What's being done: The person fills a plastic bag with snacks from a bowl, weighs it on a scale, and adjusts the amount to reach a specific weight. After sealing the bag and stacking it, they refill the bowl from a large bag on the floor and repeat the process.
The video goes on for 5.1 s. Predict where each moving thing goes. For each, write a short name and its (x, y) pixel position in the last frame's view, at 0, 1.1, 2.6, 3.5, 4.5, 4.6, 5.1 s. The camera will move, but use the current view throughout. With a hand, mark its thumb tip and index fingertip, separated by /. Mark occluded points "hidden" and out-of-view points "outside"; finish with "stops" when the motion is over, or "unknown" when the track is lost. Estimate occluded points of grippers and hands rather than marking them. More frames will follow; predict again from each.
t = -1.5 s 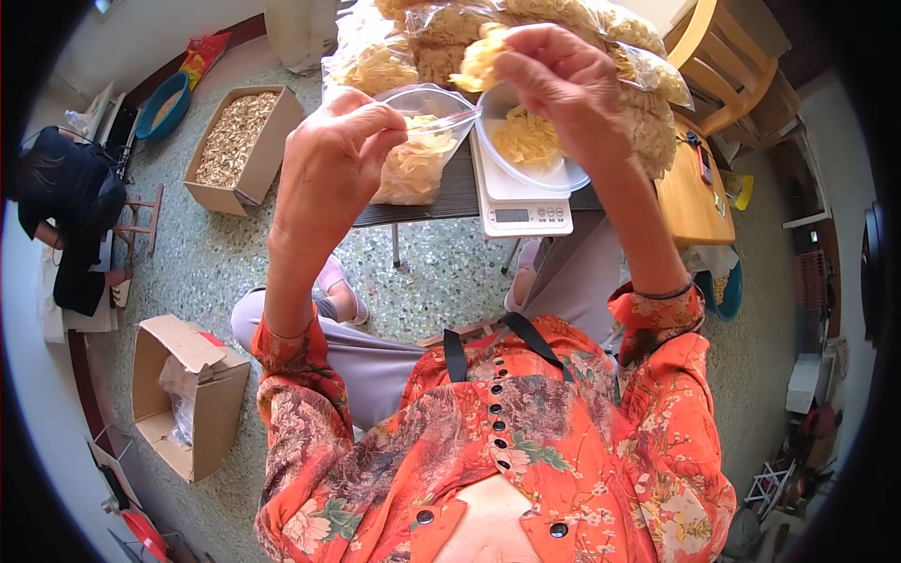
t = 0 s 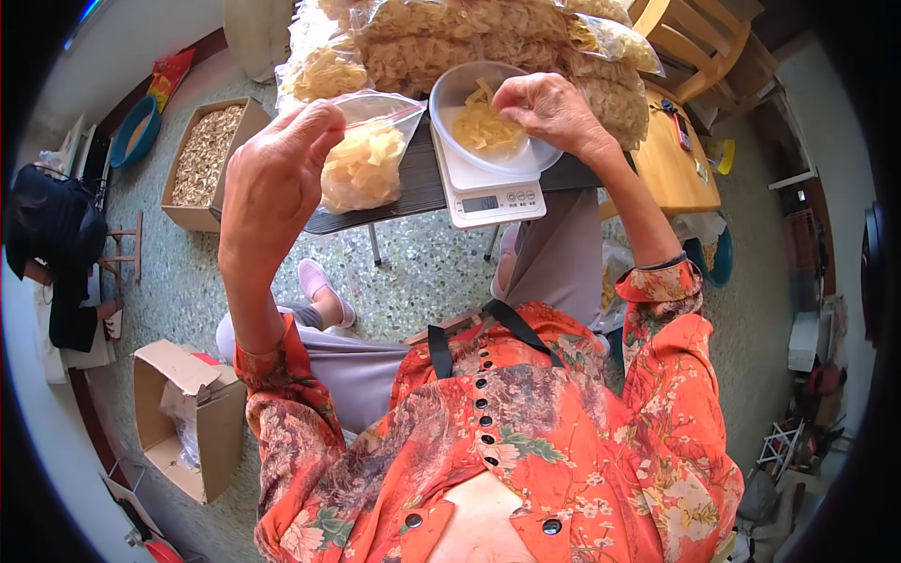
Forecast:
small clear zip bag of snacks: (366, 155) (361, 153) (333, 182) (357, 152) stops
small clump of curly yellow snack strips: hidden hidden hidden (486, 122) (507, 91) (499, 95) (520, 81)
left hand: (334, 137)/(335, 128) (332, 135)/(329, 127) (306, 141)/(305, 132) (316, 143)/(311, 139) (313, 144)/(314, 138) (313, 144)/(314, 138) (319, 141)/(320, 131)
right hand: (507, 108)/(503, 100) (491, 96)/(488, 83) (292, 177)/(313, 136) (500, 116)/(492, 98) (523, 102)/(522, 96) (521, 106)/(521, 98) (532, 77)/(532, 75)

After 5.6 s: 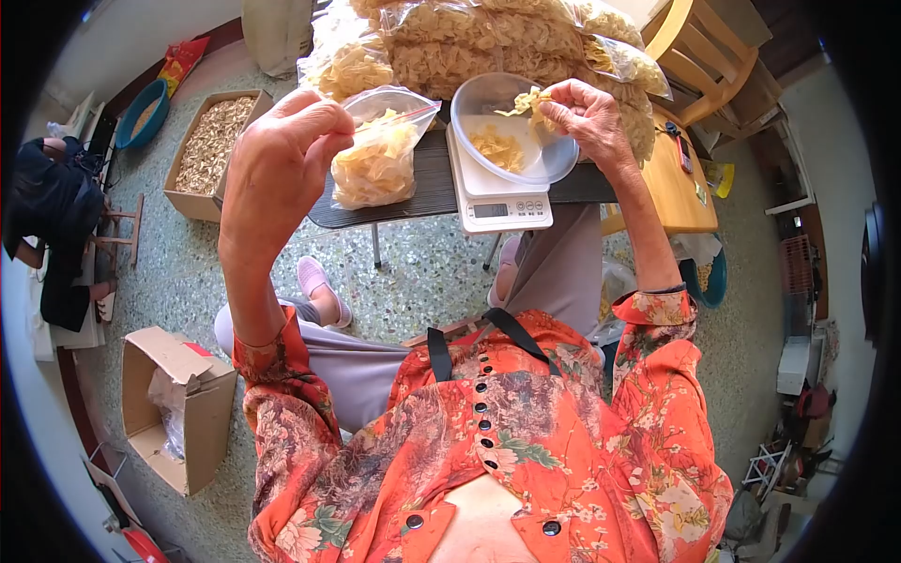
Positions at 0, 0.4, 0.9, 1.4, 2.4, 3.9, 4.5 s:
small clear zip bag of snacks: (377, 151) (378, 150) (371, 148) (356, 163) (371, 158) (376, 154) (359, 161)
small clump of curly yellow snack strips: (531, 104) (525, 106) (509, 53) (362, 131) hidden hidden hidden
small clump of yellow snack strips: hidden hidden hidden hidden (492, 145) (464, 72) (360, 132)
left hand: (347, 138)/(347, 128) (347, 139)/(347, 130) (348, 136)/(345, 130) (334, 135)/(330, 128) (328, 145)/(324, 135) (346, 141)/(342, 135) (333, 144)/(326, 135)
right hand: (541, 105)/(543, 104) (536, 109)/(540, 108) (528, 51)/(529, 46) (385, 121)/(367, 111) (509, 126)/(503, 114) (488, 62)/(483, 47) (374, 132)/(375, 122)

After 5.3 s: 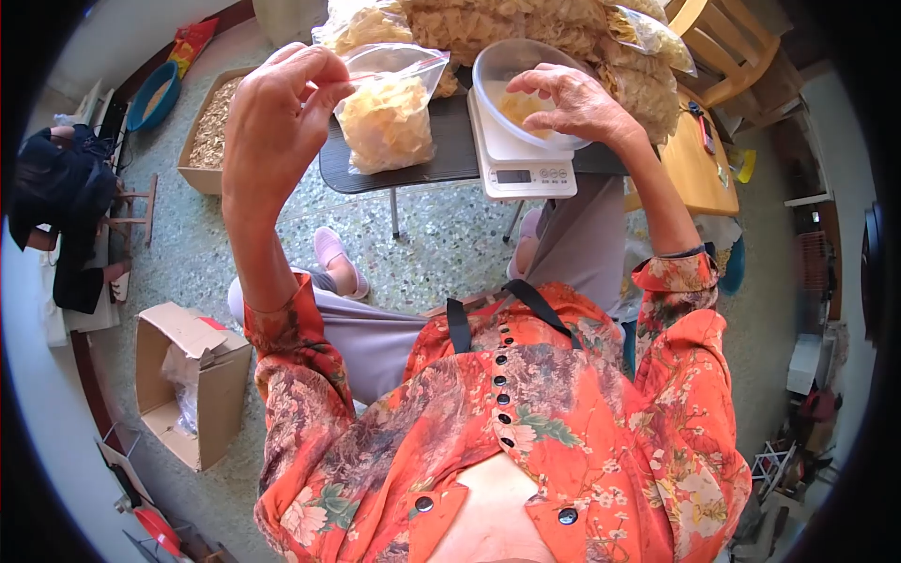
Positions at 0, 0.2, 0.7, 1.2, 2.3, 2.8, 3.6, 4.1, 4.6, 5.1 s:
small clear zip bag of snacks: (387, 113) (389, 112) (397, 110) (405, 108) (394, 113) (398, 118) (406, 114) stops
pinch of yellow snack pieces: (520, 107) (520, 107) (540, 79) outside (389, 72) hidden hidden hidden hidden hidden
left hand: (340, 87)/(335, 80) (342, 81)/(338, 76) (350, 88)/(345, 82) (378, 92)/(376, 85) (362, 91)/(357, 84) (361, 97)/(356, 87) (367, 93)/(360, 85) (369, 91)/(362, 83) (368, 89)/(362, 87) (374, 93)/(369, 86)
right hand: (530, 125)/(514, 90) (520, 126)/(506, 97) (537, 84)/(539, 77) outside (449, 65)/(398, 64) (447, 82)/(412, 85) (542, 115)/(521, 84) (525, 129)/(504, 81) (524, 112)/(520, 105) (547, 87)/(540, 81)

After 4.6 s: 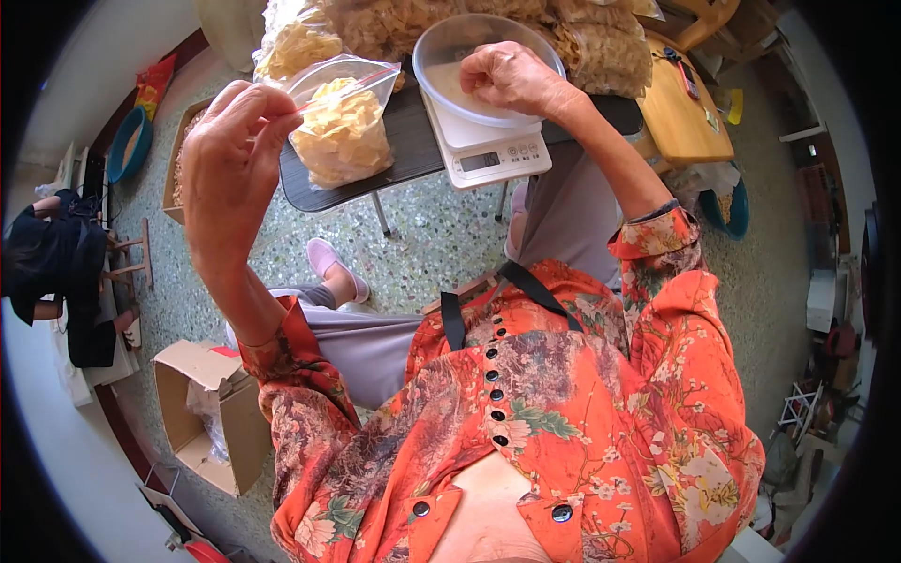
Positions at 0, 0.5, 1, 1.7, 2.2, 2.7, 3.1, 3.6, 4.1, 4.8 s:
left hand: (294, 115)/(288, 114) (299, 118)/(292, 112) (309, 113)/(306, 106) (304, 114)/(296, 105) (300, 118)/(295, 111) (302, 118)/(298, 112) (303, 117)/(296, 112) (305, 117)/(299, 109) stops
right hand: (478, 92)/(473, 86) (495, 61)/(487, 56) (313, 63)/(316, 49) (320, 61)/(314, 63) (459, 62)/(453, 52) (471, 98)/(451, 82) (504, 68)/(482, 65) (497, 103)/(481, 75) (484, 97)/(478, 94) (486, 88)/(482, 83)

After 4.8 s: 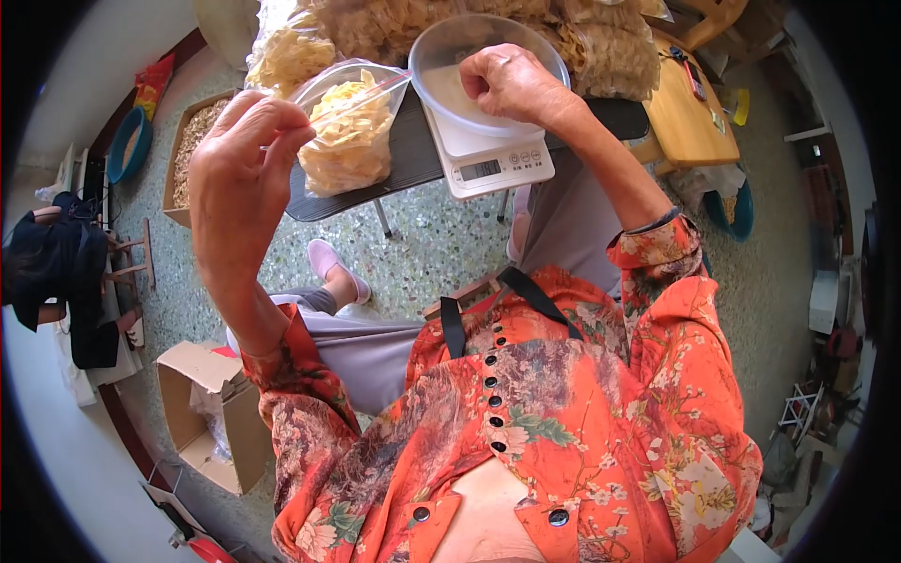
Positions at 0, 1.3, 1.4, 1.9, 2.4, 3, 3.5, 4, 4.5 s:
small clear zip bag of snacks: (348, 131) (334, 169) (337, 162) (339, 144) (299, 167) (258, 174) (238, 173) (235, 163) (242, 156)
left hand: (306, 127)/(299, 122) (289, 141)/(284, 132) (293, 142)/(290, 130) (280, 144)/(282, 137) (248, 169)/(246, 162) (210, 177)/(209, 178) (188, 175)/(186, 174) (187, 164)/(182, 168) (191, 160)/(187, 162)
right hand: (487, 93)/(484, 89) (289, 144)/(304, 116) (297, 141)/(312, 112) (691, 187)/(681, 188) (624, 252)/(621, 250) (616, 231)/(636, 221) (603, 231)/(623, 214) (607, 229)/(615, 218) (610, 224)/(621, 217)

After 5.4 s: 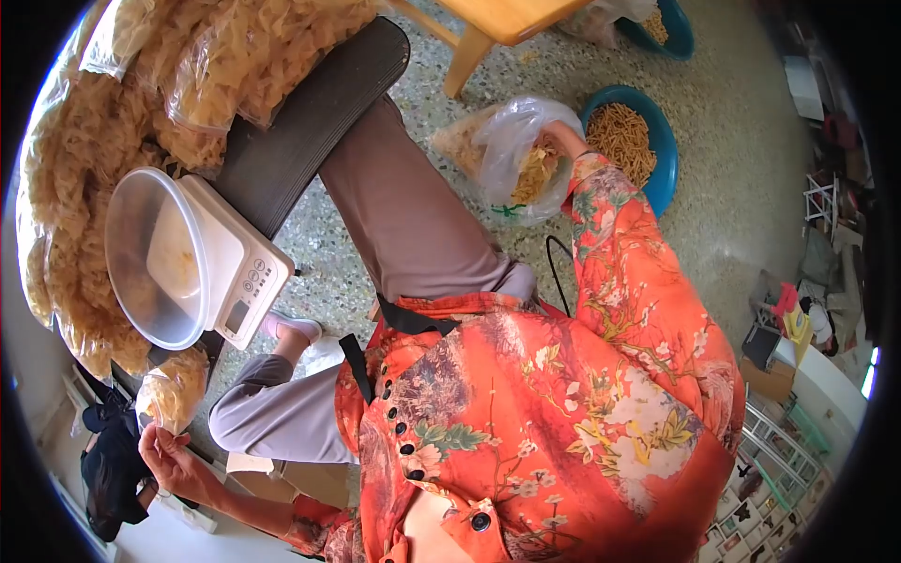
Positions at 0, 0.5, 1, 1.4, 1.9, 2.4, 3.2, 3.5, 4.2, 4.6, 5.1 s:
small clear zip bag of snacks: (172, 390) (172, 382) (169, 380) (173, 367) (191, 373) (196, 371) (195, 370) (194, 376) (189, 384) stops
large handful of yellow snack strips: (539, 158) (542, 151) (547, 161) (545, 164) (543, 162) (545, 137) outside (169, 162) (150, 191) (158, 265) (184, 244)
left hand: (157, 431)/(153, 424) (158, 425)/(154, 418) (158, 421)/(153, 413) (158, 405)/(152, 396) (176, 391)/(175, 391) (178, 384)/(178, 385) (174, 378)/(173, 380) (177, 386)/(176, 388) (174, 392)/(172, 395) stops
right hand: (528, 123)/(531, 113) (536, 123)/(537, 116) (551, 159)/(548, 155) (558, 170)/(545, 158) (560, 169)/(541, 146) (582, 150)/(544, 89) outside (189, 130)/(183, 102) (162, 152)/(161, 155) (175, 267)/(152, 256) (202, 242)/(159, 230)

